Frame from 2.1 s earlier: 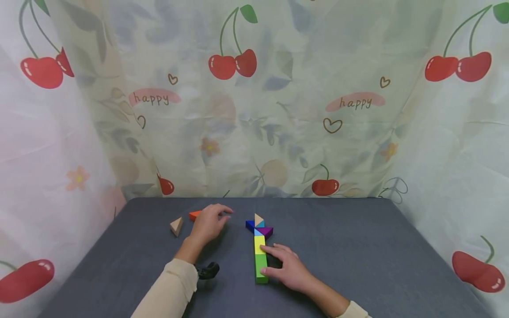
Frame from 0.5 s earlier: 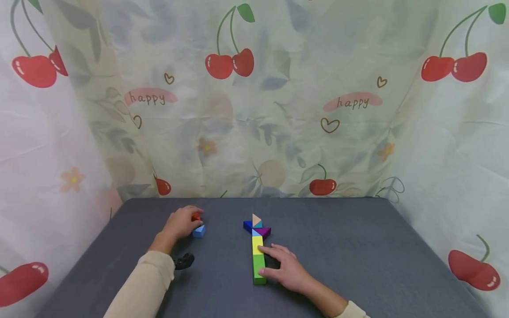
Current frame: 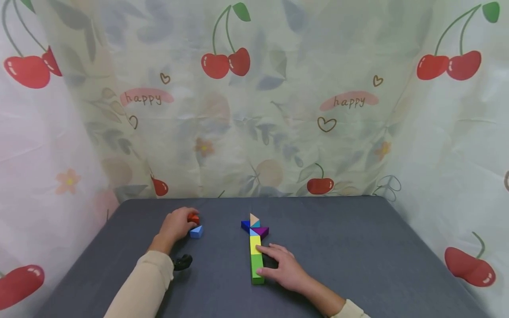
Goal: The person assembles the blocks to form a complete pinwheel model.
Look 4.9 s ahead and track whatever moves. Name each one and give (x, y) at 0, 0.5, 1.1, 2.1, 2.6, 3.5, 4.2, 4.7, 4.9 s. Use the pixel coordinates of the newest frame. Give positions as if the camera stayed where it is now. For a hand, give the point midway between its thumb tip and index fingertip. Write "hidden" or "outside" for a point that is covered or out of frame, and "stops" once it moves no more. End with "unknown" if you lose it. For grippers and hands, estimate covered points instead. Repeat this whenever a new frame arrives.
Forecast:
orange triangular block: (194, 219) (192, 213) (199, 204) (225, 213) (233, 226) (240, 228) stops
left hand: (200, 216) (197, 211) (205, 201) (230, 210) (238, 222) (243, 223) stops

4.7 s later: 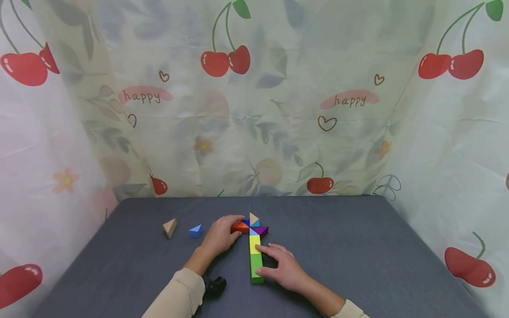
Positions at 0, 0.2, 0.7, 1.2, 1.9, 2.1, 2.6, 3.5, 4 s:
light blue triangular block: (196, 231) (196, 231) (196, 231) (196, 231) (196, 231) (196, 230) (195, 232) (200, 233) (207, 232)
left hand: (244, 223) (243, 223) (237, 222) (225, 222) (209, 225) (206, 226) (203, 229) (205, 229) (212, 229)

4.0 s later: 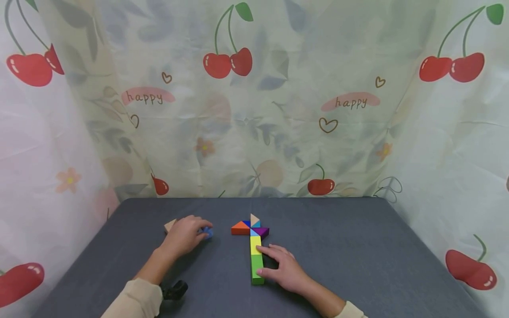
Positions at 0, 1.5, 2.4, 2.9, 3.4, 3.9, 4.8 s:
light blue triangular block: (208, 232) (233, 240) (233, 243) (230, 243) (235, 239) (242, 236) (245, 235)
left hand: (213, 229) (239, 239) (238, 242) (237, 241) (238, 236) (243, 233) (244, 234)

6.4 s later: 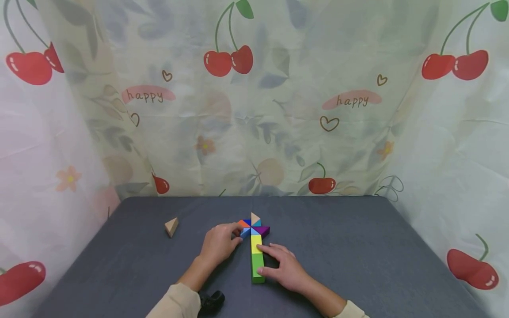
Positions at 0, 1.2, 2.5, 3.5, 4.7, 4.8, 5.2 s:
natural wood triangular block: (172, 227) hidden (171, 226) (175, 228) (207, 225) (210, 225) (220, 229)
left hand: (243, 233) (208, 224) (175, 224) (179, 228) (209, 224) (211, 225) (221, 228)

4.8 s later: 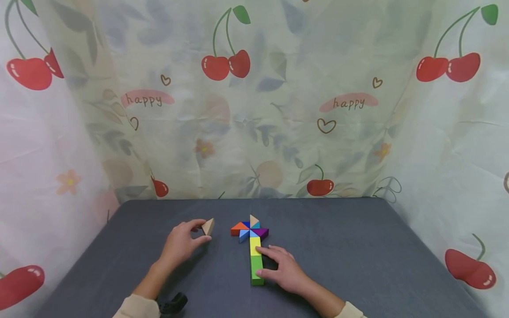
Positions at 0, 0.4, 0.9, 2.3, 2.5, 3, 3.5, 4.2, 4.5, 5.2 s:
natural wood triangular block: (208, 227) (219, 231) (232, 237) (241, 245) (242, 243) (244, 242) (245, 240) stops
left hand: (210, 227) (220, 230) (232, 236) (240, 244) (241, 243) (243, 242) (244, 241) (242, 237) stops

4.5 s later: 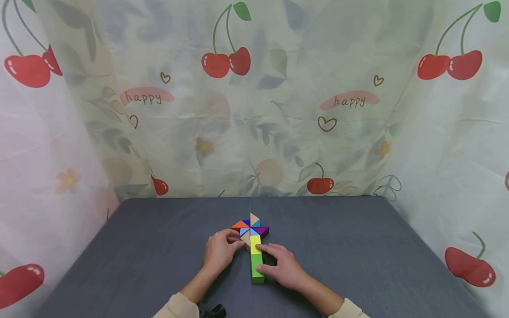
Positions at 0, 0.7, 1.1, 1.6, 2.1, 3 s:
right hand: (255, 252) (255, 252) (255, 252) (252, 261) (253, 263) unknown

